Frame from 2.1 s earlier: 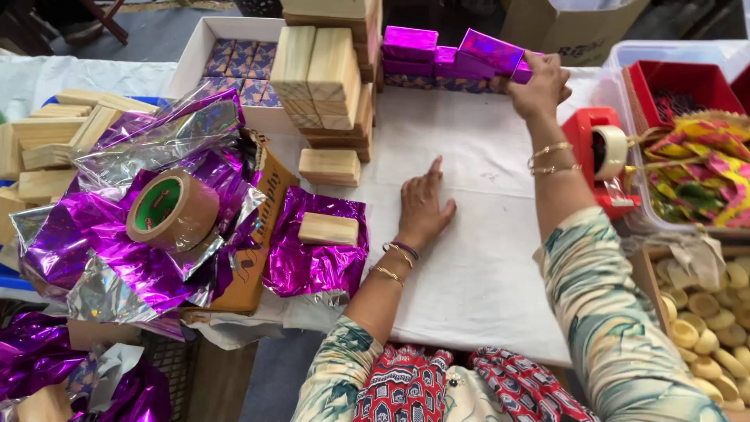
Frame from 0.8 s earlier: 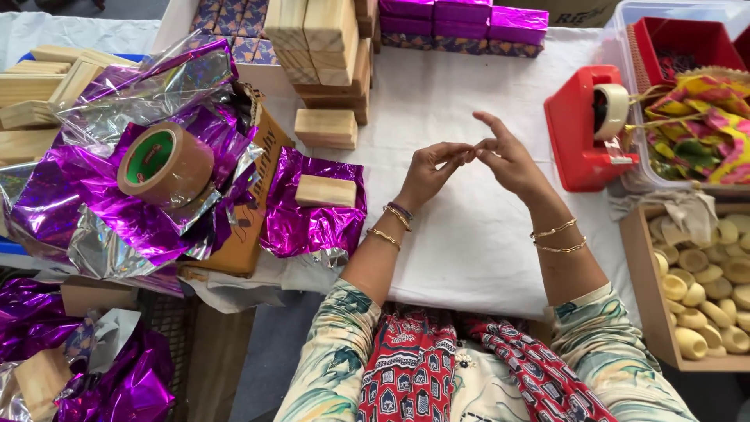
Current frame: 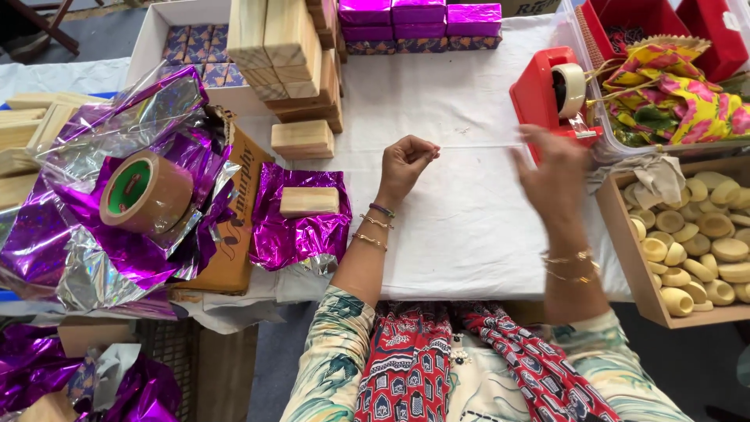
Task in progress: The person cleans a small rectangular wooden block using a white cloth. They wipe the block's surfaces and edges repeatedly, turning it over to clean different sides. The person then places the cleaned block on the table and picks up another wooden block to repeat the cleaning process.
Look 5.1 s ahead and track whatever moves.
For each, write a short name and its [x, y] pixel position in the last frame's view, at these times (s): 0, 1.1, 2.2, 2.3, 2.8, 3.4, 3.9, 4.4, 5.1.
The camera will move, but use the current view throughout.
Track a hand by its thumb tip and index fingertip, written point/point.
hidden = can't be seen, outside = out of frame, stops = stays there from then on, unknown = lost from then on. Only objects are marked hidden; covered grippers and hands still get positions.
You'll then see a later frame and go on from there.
white cloth: [659, 179] [363, 116] [480, 135] [482, 141] [496, 138] [439, 140] [430, 152] [425, 156] [457, 135]
small rectangular wooden block: [302, 136] [302, 136] [453, 140] [450, 139] [447, 150] [431, 154] [427, 160] [426, 159] [439, 153]
left hand: [434, 150]/[434, 148] [439, 154]/[436, 141] [415, 133]/[419, 125] [434, 147]/[415, 116] [449, 170]/[430, 141] [440, 169]/[434, 143] [431, 165]/[424, 131] [430, 165]/[423, 135] [450, 169]/[430, 132]
right hand: [510, 147]/[520, 130] [372, 74]/[367, 75] [466, 158]/[472, 113] [478, 176]/[493, 113] [486, 120]/[496, 131] [436, 142]/[446, 116] [424, 152]/[442, 136] [410, 163]/[419, 132] [442, 133]/[465, 137]

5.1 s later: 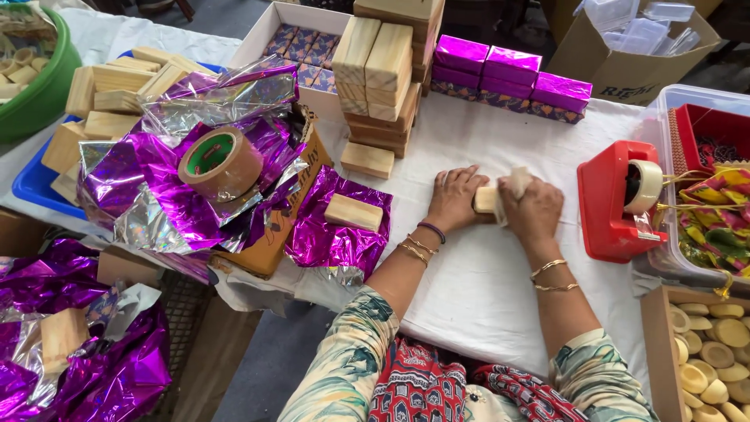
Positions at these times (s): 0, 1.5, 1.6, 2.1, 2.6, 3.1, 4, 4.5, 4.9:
white cloth: [513, 189] [490, 195] [504, 190] [563, 195] [534, 190] [539, 191] [529, 193] stops
small rectangular wooden block: [490, 200] [487, 199] [486, 198] [505, 194] stops
left hand: [496, 219]/[485, 179] [486, 209]/[487, 182] [486, 216]/[487, 183] [471, 167]/[457, 131] [513, 207]/[493, 151] [517, 211]/[501, 156] [494, 179]/[498, 173] [493, 180]/[499, 171] [493, 180]/[494, 177]
right hand: [499, 183]/[519, 192] [475, 195]/[495, 178] [489, 187]/[512, 180] [554, 178]/[561, 179] [512, 178]/[516, 172] [518, 180]/[517, 180] stops

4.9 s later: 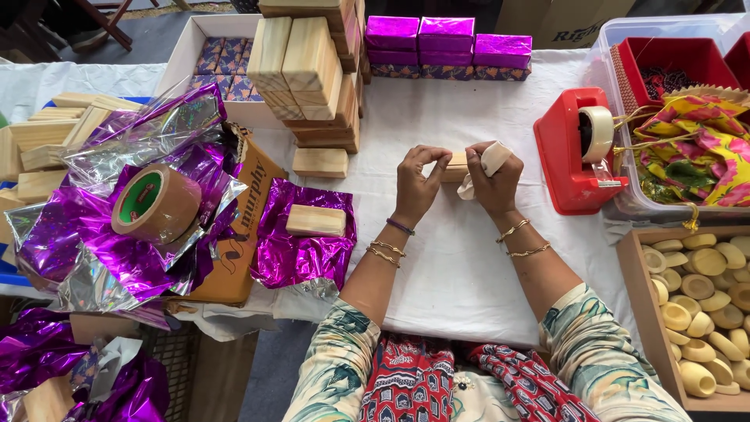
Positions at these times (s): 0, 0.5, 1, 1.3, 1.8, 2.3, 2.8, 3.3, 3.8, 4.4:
white cloth: [489, 162] [501, 156] [490, 162] [483, 165] [480, 167] [482, 164] [479, 167] [477, 168] [485, 163] [460, 164]
right hand: [469, 149]/[470, 154] [470, 150]/[483, 145] [461, 157]/[475, 153] [458, 162]/[469, 157] [455, 163]/[466, 158] [458, 165]/[467, 157] [454, 164]/[465, 157] [454, 164]/[465, 158] [455, 161]/[470, 154] [448, 162]/[459, 145]

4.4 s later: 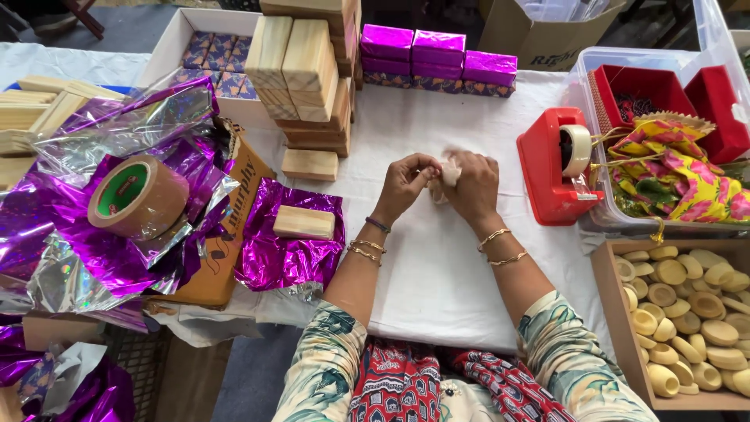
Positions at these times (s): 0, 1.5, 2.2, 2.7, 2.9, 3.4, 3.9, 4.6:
white cloth: [448, 175] [446, 183] [435, 187] [445, 181] [446, 183] [448, 183] [461, 174] [441, 188]
left hand: [432, 168]/[438, 168] [420, 152]/[424, 168] [417, 153]/[422, 149] [420, 156]/[427, 150] [423, 159]/[428, 153] [423, 158]/[426, 157] [418, 153]/[417, 168] [431, 165]/[429, 165]
right hand: [436, 172]/[447, 156] [433, 173]/[446, 178] [419, 183]/[434, 177] [429, 174]/[444, 170] [429, 176]/[443, 174] [430, 177]/[444, 175] [439, 170]/[457, 169] [422, 186]/[434, 171]

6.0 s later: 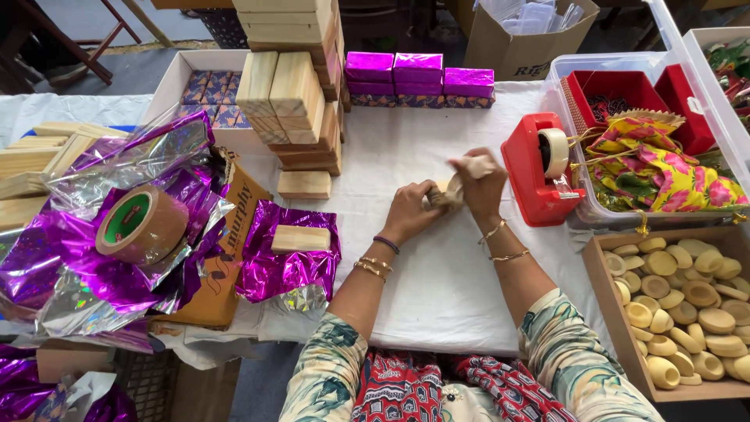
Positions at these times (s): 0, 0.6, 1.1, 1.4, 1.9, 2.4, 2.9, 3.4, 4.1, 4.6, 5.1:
white cloth: [469, 172] [441, 178] [434, 184] [445, 180] [455, 171] [448, 175] [468, 174] [458, 183] [441, 188] [459, 170] [469, 161]
small rectangular wooden block: [441, 195] [435, 192] [431, 194] [437, 191] [442, 190] [440, 194] [454, 199] [444, 206] [458, 197] [453, 194] [456, 188]
left hand: [448, 207]/[440, 187] [438, 195]/[428, 181] [434, 199]/[426, 189] [449, 207]/[433, 186] [451, 208]/[430, 180] [448, 207]/[430, 177] [415, 409]/[445, 368] outside outside outside/[389, 392] [452, 223]/[446, 167]
right hand: [450, 159]/[463, 159] [433, 176]/[436, 158] [425, 186]/[432, 168] [435, 175]/[446, 160] [449, 167]/[455, 159] [439, 174]/[446, 164] [463, 169]/[466, 165] [450, 177]/[454, 174] [436, 187]/[440, 179] [464, 167]/[466, 154] [465, 160]/[470, 148]

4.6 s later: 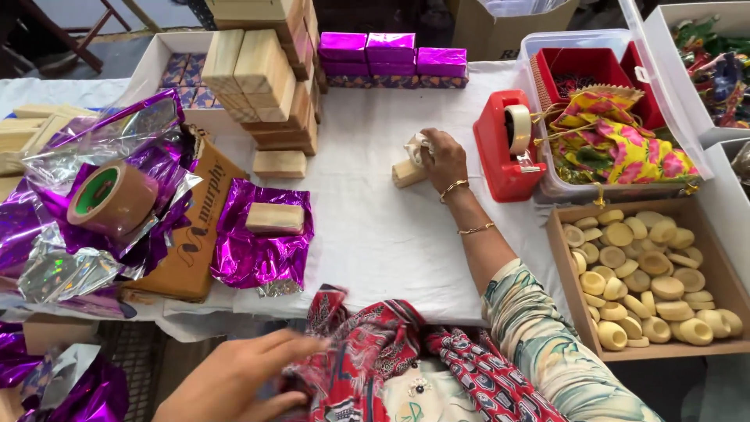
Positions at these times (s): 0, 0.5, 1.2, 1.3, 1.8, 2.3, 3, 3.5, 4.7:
white cloth: [417, 148] [425, 138] [419, 140] [396, 151] [390, 158] [396, 159] [426, 139] [430, 137] [384, 162]
small rectangular wooden block: [412, 171] [413, 165] [403, 157] [404, 154] [405, 155] [407, 153] [411, 162] stops
left hand: [304, 403]/[325, 347] [411, 199]/[405, 145] [408, 177]/[393, 150] [399, 175]/[392, 148] [401, 175]/[391, 145] [410, 179]/[401, 153] [417, 178]/[407, 153] [418, 177]/[409, 148] [407, 179]/[403, 156]
right hand: [422, 144]/[424, 132] [421, 137]/[425, 125] [413, 140]/[419, 128] [395, 156]/[398, 142] [383, 169]/[387, 150] [390, 163]/[393, 150] [416, 149]/[412, 138] [423, 137]/[426, 130] [383, 171]/[384, 153]

